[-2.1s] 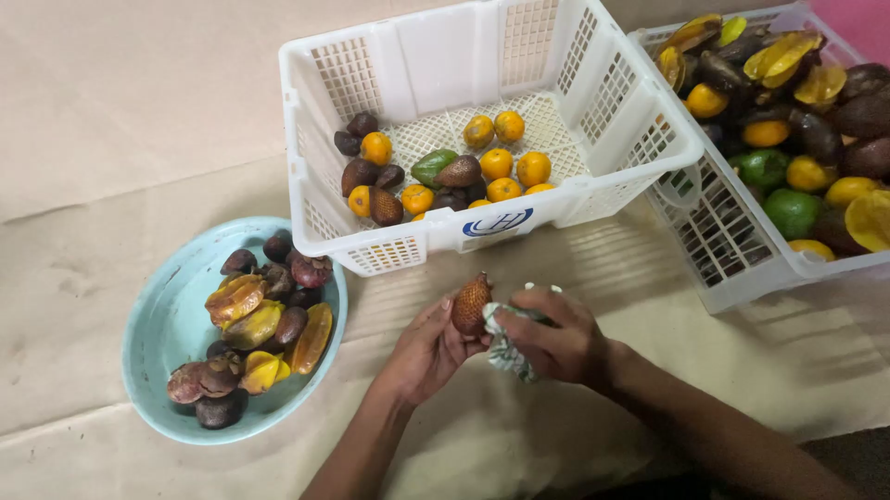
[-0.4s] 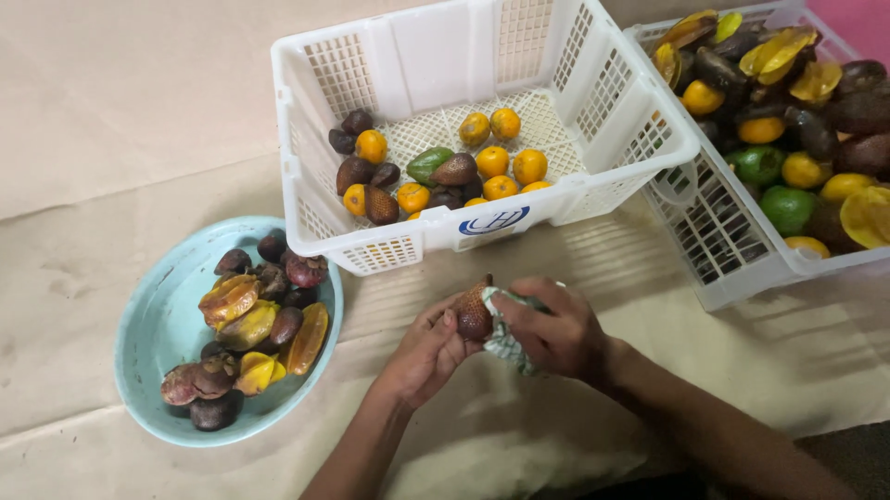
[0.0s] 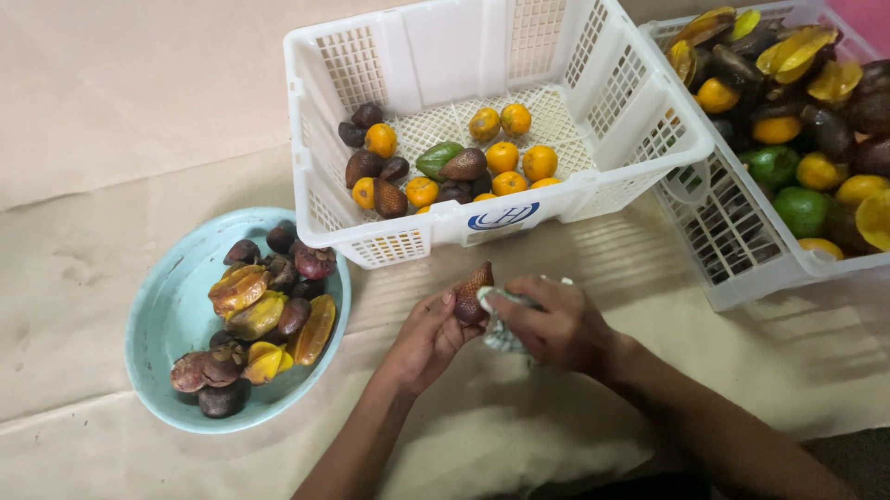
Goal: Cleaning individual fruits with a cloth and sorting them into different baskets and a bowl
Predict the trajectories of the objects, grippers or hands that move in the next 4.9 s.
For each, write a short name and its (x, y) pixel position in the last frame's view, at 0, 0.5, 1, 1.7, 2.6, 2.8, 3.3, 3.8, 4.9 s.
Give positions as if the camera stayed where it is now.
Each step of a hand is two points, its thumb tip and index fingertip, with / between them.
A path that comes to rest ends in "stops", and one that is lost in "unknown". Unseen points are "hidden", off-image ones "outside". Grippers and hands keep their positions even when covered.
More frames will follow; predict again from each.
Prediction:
brown snake fruit: (473, 296) (477, 294) (468, 287) (473, 287) (472, 290) (478, 296) (480, 295) (488, 310) (447, 287)
green and white checked cloth: (503, 326) (502, 342) (501, 343) (503, 340) (501, 335) (503, 340) (539, 333) (524, 325) (528, 323)
left hand: (453, 293)/(477, 281) (450, 292)/(471, 278) (446, 281)/(469, 276) (450, 287)/(475, 274) (449, 289)/(471, 290) (459, 294)/(485, 289) (461, 300)/(475, 278) (497, 328)/(495, 285) (454, 296)/(431, 278)
right hand: (508, 316)/(494, 304) (497, 336)/(476, 327) (505, 340)/(485, 331) (505, 335)/(484, 327) (503, 333)/(483, 327) (510, 329)/(489, 321) (530, 286)/(518, 272) (530, 313)/(515, 309) (515, 277)/(504, 262)

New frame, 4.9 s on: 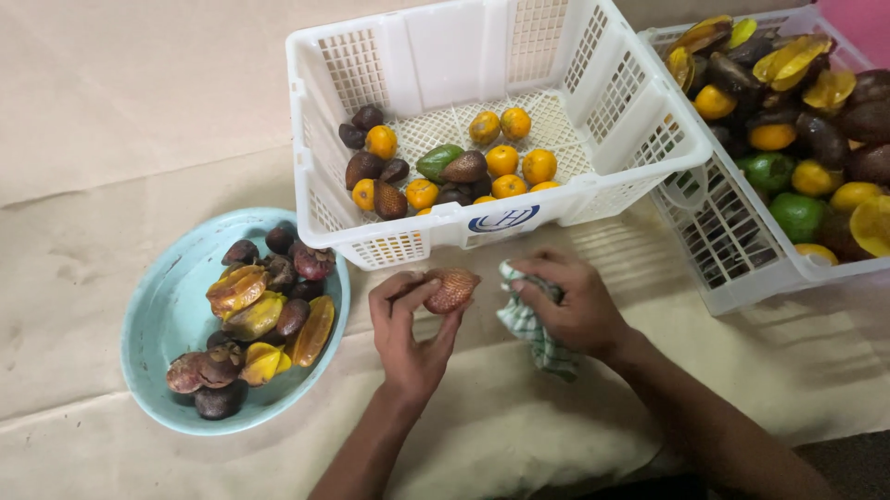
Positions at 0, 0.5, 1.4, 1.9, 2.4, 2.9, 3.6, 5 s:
brown snake fruit: (449, 290) (467, 276) (478, 286) (483, 293) (479, 289) (468, 182) hidden (397, 177)
left hand: (457, 300)/(434, 282) (455, 288)/(454, 262) (473, 298)/(468, 274) (479, 305)/(475, 257) (467, 298)/(469, 263) (496, 314)/(494, 280) (501, 334)/(504, 309) (493, 335)/(494, 317)
right hand: (518, 281)/(507, 266) (478, 296)/(474, 253) (490, 308)/(502, 253) (479, 319)/(504, 277) (474, 326)/(495, 269) (469, 218)/(467, 152) (392, 176)/(388, 153) (496, 342)/(502, 312)

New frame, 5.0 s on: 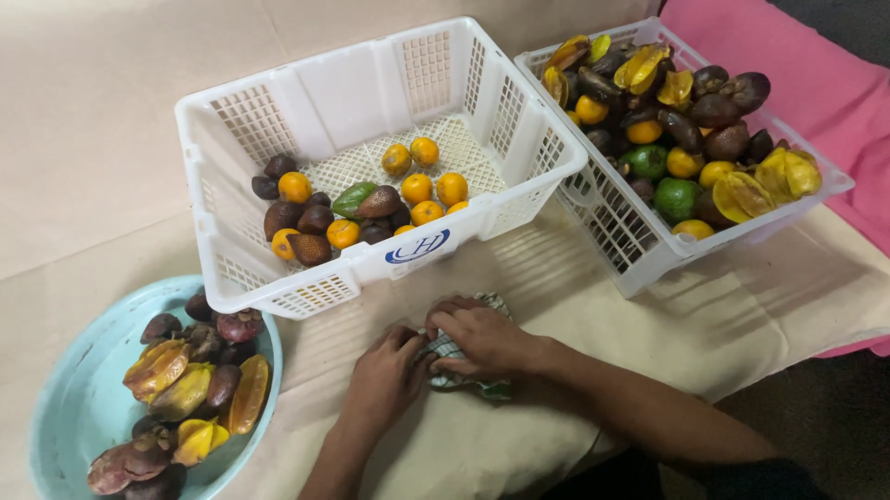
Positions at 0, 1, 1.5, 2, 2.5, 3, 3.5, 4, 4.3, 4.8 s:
small orange: (591, 110) (588, 112) (597, 121) (606, 130) (559, 213) (389, 316) (402, 315) (382, 313) (369, 309) (360, 308)
left hand: (431, 359)/(429, 341) (432, 359)/(434, 340) (430, 360)/(431, 340) (432, 360)/(430, 341) (428, 348)/(427, 329) (404, 330)/(389, 297) (385, 339)/(376, 293) (395, 328)/(368, 293) (389, 327)/(356, 295) (361, 329)/(352, 292)
right hand: (435, 365)/(435, 336) (604, 128)/(588, 112) (602, 121)/(572, 100) (612, 146)/(601, 113) (567, 241)/(564, 182) (397, 347)/(385, 288) (412, 338)/(407, 290) (415, 353)/(412, 321) (420, 362)/(420, 336) (418, 353)/(420, 350)

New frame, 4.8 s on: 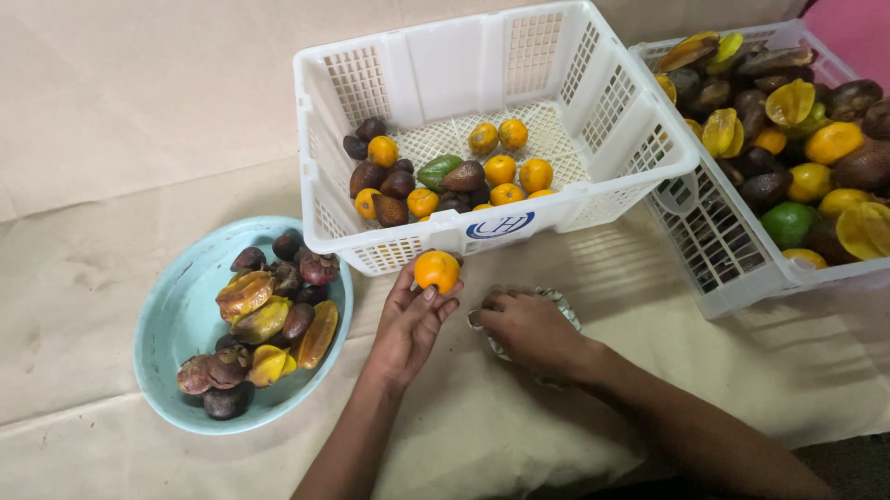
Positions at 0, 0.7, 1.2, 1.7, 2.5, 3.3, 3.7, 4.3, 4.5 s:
green and white checked cloth: (526, 331) (508, 323) (516, 349) (510, 342) (512, 348) (516, 352) (525, 350) stops
small orange: (437, 271) (469, 288) (477, 301) (470, 286) (473, 290) (478, 291) (483, 296) (486, 299) (469, 287)
left hand: (434, 291)/(429, 255) (473, 313)/(457, 266) (483, 318)/(474, 277) (475, 309)/(453, 269) (478, 311)/(460, 272) (470, 305)/(476, 277) (471, 307)/(490, 297) (481, 313)/(497, 309) (476, 307)/(457, 282)
right hand: (480, 326)/(482, 325) (495, 318)/(486, 311) (494, 300)/(483, 287) (495, 306)/(479, 291) (498, 304)/(487, 288) (501, 299)/(491, 291) (511, 276)/(496, 271) (506, 281)/(494, 274) (516, 283)/(506, 275)

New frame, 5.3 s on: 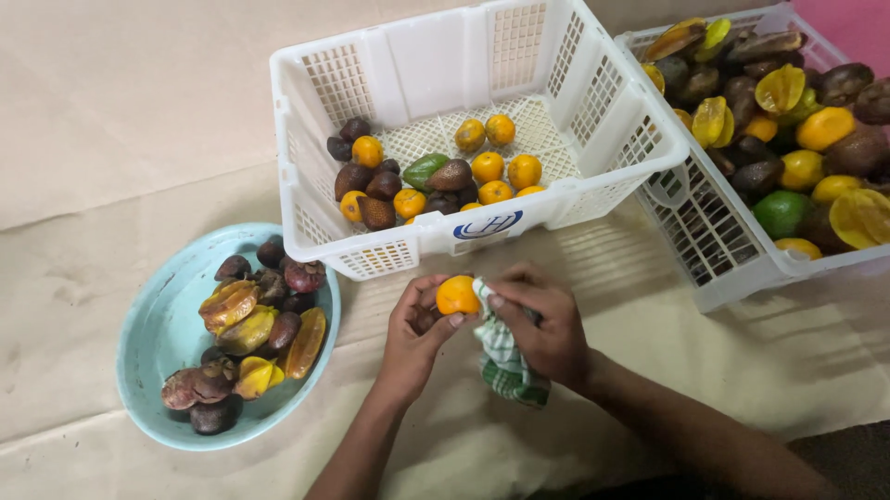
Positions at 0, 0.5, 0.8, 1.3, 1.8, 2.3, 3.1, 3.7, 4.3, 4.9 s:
small orange: (459, 296) (468, 305) (458, 294) (462, 300) (466, 304) (463, 302) (466, 302) (460, 303) (458, 300) (469, 311)
left hand: (460, 314)/(449, 279) (471, 331)/(457, 289) (453, 315)/(447, 274) (465, 324)/(451, 283) (468, 330)/(454, 289) (451, 322)/(451, 280) (465, 323)/(455, 281) (452, 319)/(446, 275) (458, 318)/(456, 282) (480, 340)/(453, 305)
right hand: (493, 293)/(481, 283) (495, 286)/(477, 278) (483, 317)/(471, 303) (497, 284)/(484, 273) (491, 292)/(481, 282) (483, 315)/(475, 305) (487, 312)/(477, 301) (489, 325)/(473, 316) (486, 328)/(477, 315) (494, 291)/(480, 282)

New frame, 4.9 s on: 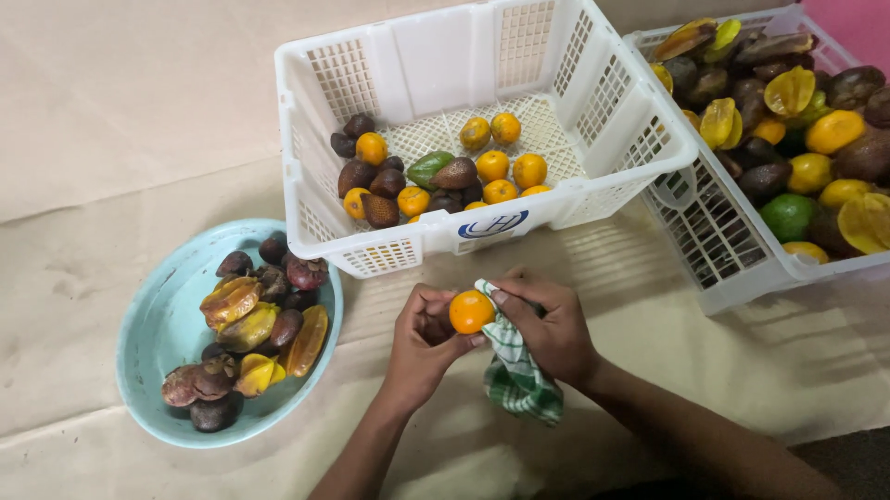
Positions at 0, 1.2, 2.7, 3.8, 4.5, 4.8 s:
small orange: (471, 311) (474, 294) (464, 293) (467, 295) (504, 143) (503, 155)
left hand: (482, 340)/(456, 304) (439, 307)/(441, 274) (467, 313)/(458, 281) (461, 315)/(458, 288) (492, 345)/(499, 318) (495, 344)/(497, 325)
right hand: (497, 292)/(483, 282) (485, 300)/(474, 262) (484, 313)/(480, 273) (477, 313)/(478, 270) (515, 151)/(507, 130) (514, 162)/(511, 143)

